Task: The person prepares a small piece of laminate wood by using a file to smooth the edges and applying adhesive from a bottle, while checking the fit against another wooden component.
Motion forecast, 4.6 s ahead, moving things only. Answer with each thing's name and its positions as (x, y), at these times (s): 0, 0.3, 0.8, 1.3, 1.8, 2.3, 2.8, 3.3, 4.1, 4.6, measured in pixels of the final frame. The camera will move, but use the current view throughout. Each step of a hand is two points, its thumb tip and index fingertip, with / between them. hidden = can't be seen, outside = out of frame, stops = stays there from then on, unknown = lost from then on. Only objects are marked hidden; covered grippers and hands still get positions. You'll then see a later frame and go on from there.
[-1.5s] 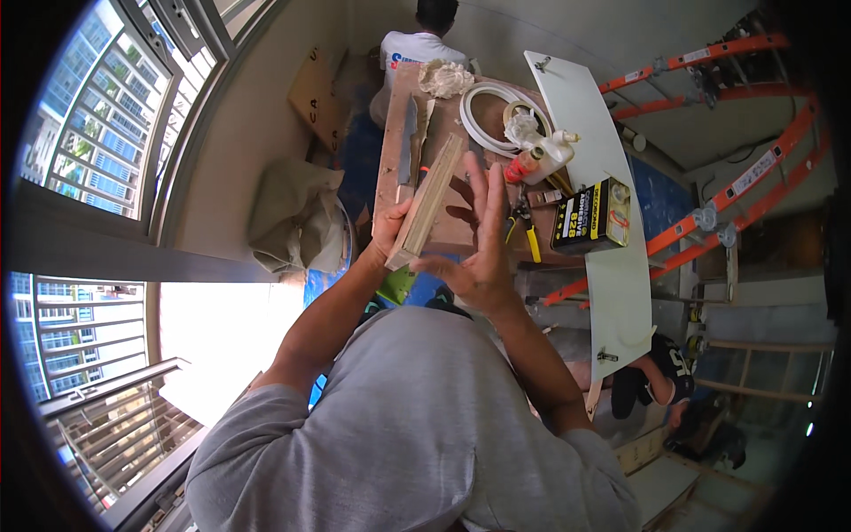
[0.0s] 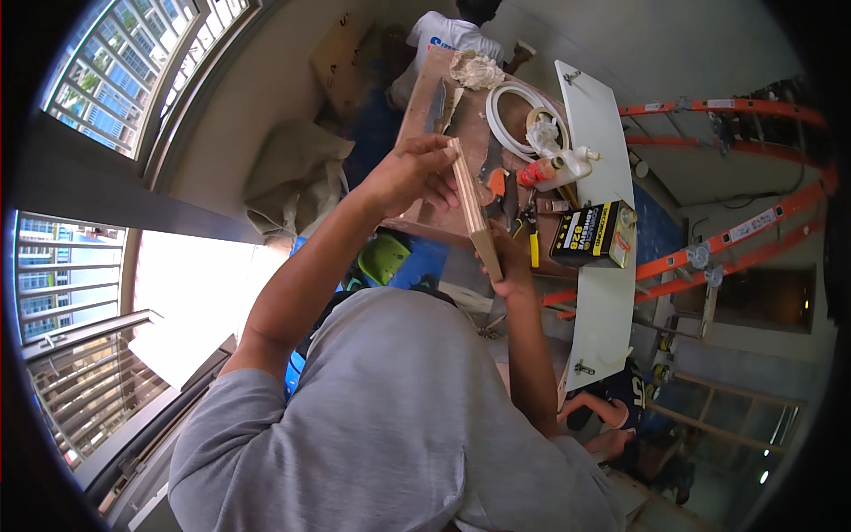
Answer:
small laminated plywood board with black lettering: (475, 210) (473, 214) (481, 218) (477, 216) (478, 225) (456, 206) (414, 209) (407, 225) (432, 232) (450, 211)
left hand: (451, 149)/(462, 154) (454, 155)/(462, 158) (467, 162)/(465, 163) (467, 165)/(466, 159) (464, 183)/(463, 164) (403, 160)/(403, 154) (383, 191)/(393, 185) (369, 192)/(376, 181) (379, 207)/(378, 198) (384, 182)/(396, 188)
right hand: (500, 228)/(486, 219) (493, 232)/(480, 223) (485, 235)/(469, 223) (487, 232)/(472, 221) (501, 227)/(495, 207) (510, 223)/(522, 198) (442, 217)/(477, 163) (469, 184)/(467, 189) (475, 260)/(483, 245) (490, 235)/(496, 220)

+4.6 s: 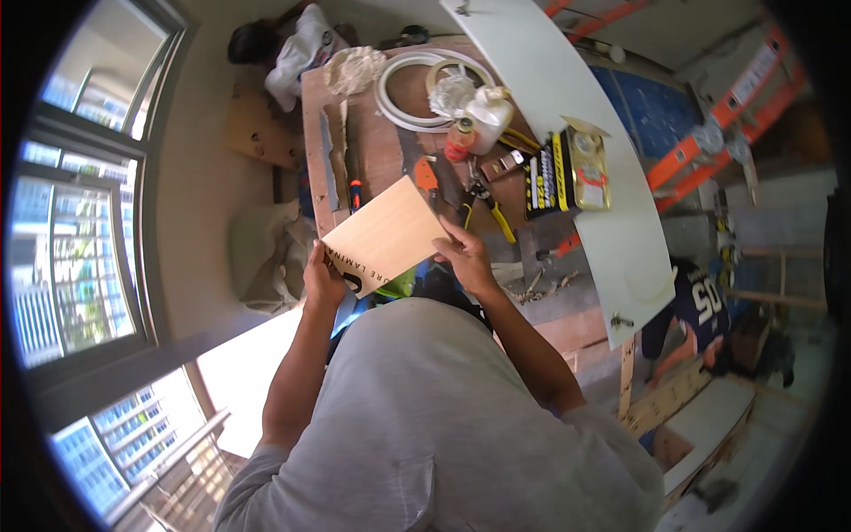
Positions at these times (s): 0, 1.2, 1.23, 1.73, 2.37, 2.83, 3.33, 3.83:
small laminated plywood board with black lettering: (387, 237) (420, 224) (419, 225) (362, 284) (315, 405) (310, 442) (303, 473) (350, 497)
left hand: (315, 242)/(331, 240) (385, 276)/(387, 272) (388, 277)/(389, 272) (340, 336)/(344, 326) (324, 433)/(325, 423) (329, 462)/(331, 453) (335, 492)/(335, 484) (382, 520)/(377, 514)
right hand: (435, 242)/(439, 219) (441, 153)/(432, 158) (437, 151)/(428, 156) (352, 206)/(353, 215) (305, 373)/(310, 362) (316, 433)/(305, 433) (289, 455)/(288, 460) (301, 494)/(302, 484)

